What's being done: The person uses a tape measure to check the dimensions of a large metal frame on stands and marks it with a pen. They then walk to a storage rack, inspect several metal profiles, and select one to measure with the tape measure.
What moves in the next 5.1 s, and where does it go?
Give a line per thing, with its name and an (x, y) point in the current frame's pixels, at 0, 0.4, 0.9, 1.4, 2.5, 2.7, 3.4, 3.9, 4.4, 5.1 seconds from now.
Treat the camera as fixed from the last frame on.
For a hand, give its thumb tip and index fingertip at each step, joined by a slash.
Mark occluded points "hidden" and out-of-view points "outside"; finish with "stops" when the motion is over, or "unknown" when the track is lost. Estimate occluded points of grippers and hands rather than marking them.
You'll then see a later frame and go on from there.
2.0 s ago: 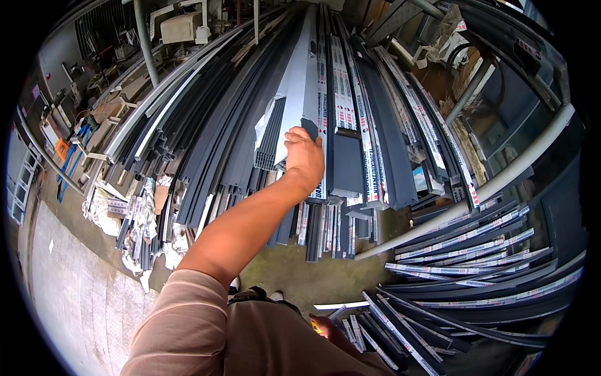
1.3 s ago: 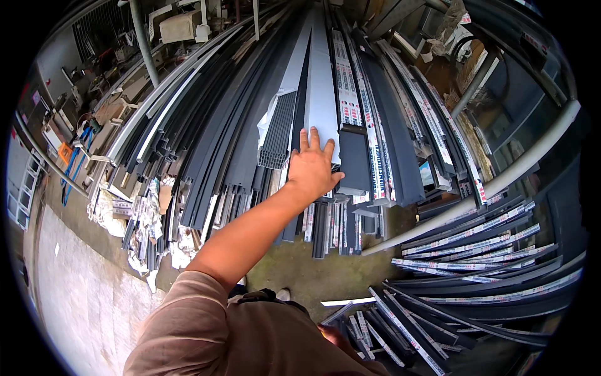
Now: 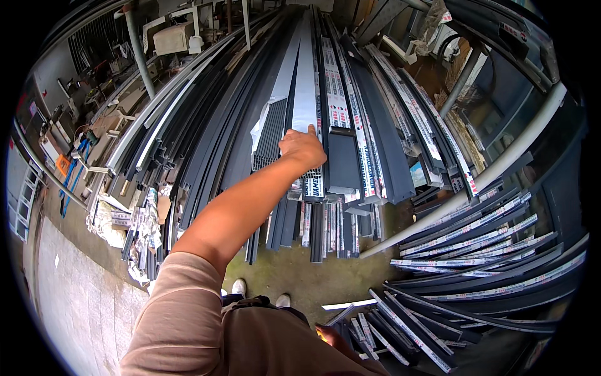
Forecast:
white-wrapped bundle of profiles: (304, 89) (316, 92) (318, 91) (309, 90) (307, 129) stops
dark gray grooved metal profile: hidden hidden hidden hidden hidden hidden (184, 170) (184, 170) (184, 170) (168, 145)
yellow tape measure: (319, 333) (319, 335) (321, 336) (322, 339) hidden hidden (330, 322) (301, 323) (274, 318) hidden
left hand: (315, 156)/(308, 126) (333, 153)/(317, 133) (335, 159)/(324, 133) (319, 158)/(313, 133) (344, 179)/(340, 147) (332, 255)/(349, 240) (249, 272)/(256, 273) (202, 193)/(206, 173) (172, 222)/(172, 212) (182, 208)/(196, 210)
right hand: (314, 325)/(314, 331) (314, 325)/(314, 332) (316, 329)/(316, 334) (317, 330)/(316, 337) (315, 333)/(317, 338) (317, 330)/(319, 335) (320, 310)/(322, 317) (297, 307)/(297, 314) (267, 299)/(269, 308) (273, 280)/(275, 289)

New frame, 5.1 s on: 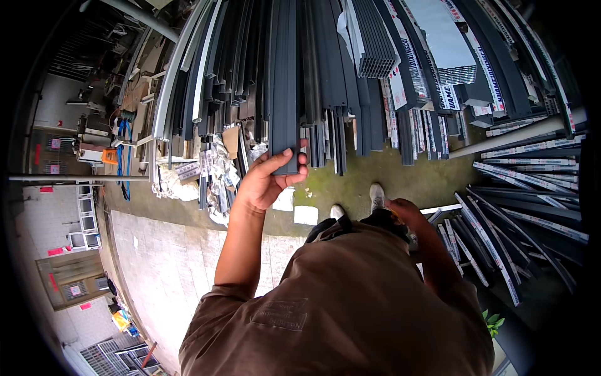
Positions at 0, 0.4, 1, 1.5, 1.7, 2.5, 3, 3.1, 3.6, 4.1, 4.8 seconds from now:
dark gray grooved metal profile: (285, 66) (234, 69) (229, 60) (264, 34) (264, 37) (269, 48) stops
long dark gray flat metal profile: hidden hidden hidden hidden hidden hidden (324, 3) (324, 3) (324, 3) outside (334, 42)
left hand: (288, 149)/(304, 143) (225, 146)/(247, 139) (225, 149)/(241, 143) (261, 158)/(271, 154) (261, 157)/(272, 154) (261, 154)/(245, 155) (326, 125)/(313, 101) (330, 123)/(317, 98) (329, 122)/(313, 93) (317, 103)/(310, 83) (343, 202)/(357, 187)
right hand: (388, 201)/(388, 208) (381, 205)/(380, 211) (379, 211)/(380, 221) (378, 208)/(380, 218) (380, 214)/(380, 216) (372, 196)/(370, 202) (374, 192)/(368, 195) (375, 191)/(370, 196) (378, 196)/(372, 199) (377, 198)/(372, 201) (380, 194)/(373, 199)

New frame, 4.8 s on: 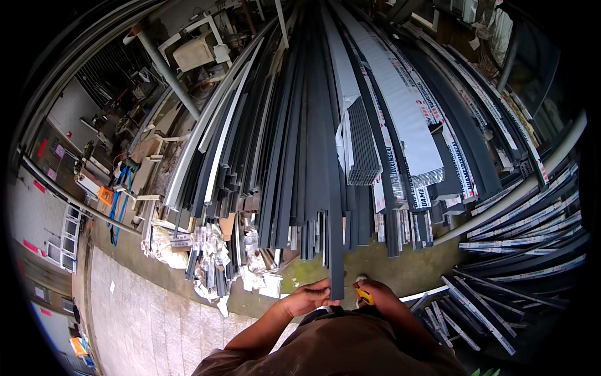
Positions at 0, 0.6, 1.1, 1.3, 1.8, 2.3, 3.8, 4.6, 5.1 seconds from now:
long dark gray flat metal profile: (329, 160) (328, 179) (331, 186) (333, 192) (315, 215) (316, 240) (327, 234) stops
yellow tape measure: (364, 296) (366, 308) (364, 317) (367, 319) (364, 319) (341, 338) hidden outside outside
left hand: (328, 290)/(341, 278) (328, 287)/(336, 280) (333, 287)/(342, 281) (326, 294)/(340, 284) (303, 298)/(320, 287) (322, 313)/(330, 306) (313, 372)/(322, 366) (316, 361)/(324, 359) (282, 328)/(291, 328)
right hand: (362, 283)/(356, 288) (369, 293)/(361, 295) (365, 304)/(356, 306) (366, 305)/(357, 309) (361, 305)/(352, 310) (345, 326)/(336, 326) (315, 369)/(321, 361) outside outside

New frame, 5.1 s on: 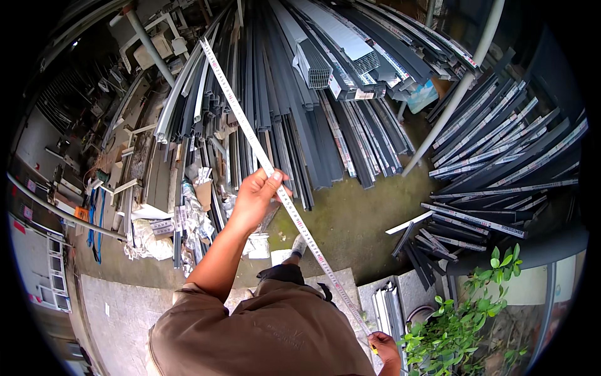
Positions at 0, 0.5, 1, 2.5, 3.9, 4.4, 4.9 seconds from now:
long dark gray flat metal profile: (301, 122) (301, 122) (300, 121) (293, 128) (321, 178) (320, 184) (330, 198)
yellow tape measure: (373, 346) (366, 343) (368, 337) (366, 323) (415, 354) (405, 346) (404, 357)
left hand: (281, 176)/(289, 184) (289, 168)/(294, 166) (320, 153)/(317, 156) (323, 209)/(324, 205) (354, 259)/(364, 260) (338, 236)/(349, 237) (349, 255)/(357, 257)
right hand: (369, 335)/(368, 338) (367, 330)/(364, 332) (372, 325)/(369, 327) (370, 309)/(366, 310) (419, 343)/(418, 337) (408, 327)/(405, 333) (410, 338)/(406, 343)

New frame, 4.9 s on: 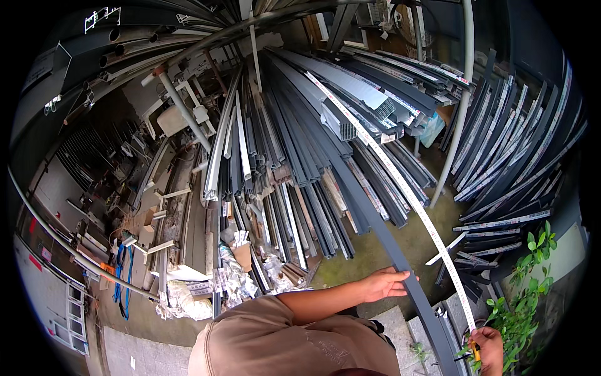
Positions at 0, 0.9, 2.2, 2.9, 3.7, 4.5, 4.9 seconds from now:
long dark gray flat metal profile: (380, 228) (370, 244) (368, 243) (388, 258) (352, 242) (344, 235) (339, 236)
yellow tape measure: (475, 351) (440, 306) (391, 249) (476, 356) hidden hidden hidden
left hand: (407, 273)/(413, 274) (402, 313)/(409, 311) (397, 320)/(403, 320) (373, 219)/(380, 221) (338, 184)/(348, 188) (334, 175)/(342, 179) (332, 174)/(339, 177)
right hand: (476, 331)/(474, 338) (434, 291)/(432, 297) (383, 229)/(383, 239) (467, 353)/(467, 362) unknown

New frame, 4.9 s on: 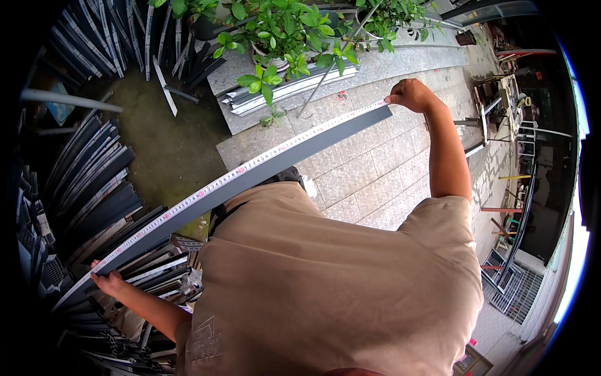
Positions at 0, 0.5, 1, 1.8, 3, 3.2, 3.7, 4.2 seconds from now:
long dark gray flat metal profile: (141, 247) (141, 249) (133, 235) (126, 242) (129, 296) (126, 299) stops
yellow tape measure: (400, 93) (399, 98) (326, 115) (254, 158) (234, 168) (228, 170) hidden hidden
left hand: (91, 271)/(91, 261) (96, 272)/(98, 262) (121, 247)/(124, 234) (139, 234)/(148, 219) (138, 284)/(142, 268) (135, 289)/(139, 272) (137, 289)/(142, 272) (132, 292)/(138, 273)
right hand: (389, 101)/(395, 99) (389, 105)/(397, 103) (319, 121)/(329, 121) (242, 160)/(248, 161) (216, 169)/(223, 170) (211, 172)/(213, 169) (242, 180)/(230, 158) (287, 162)/(280, 150)

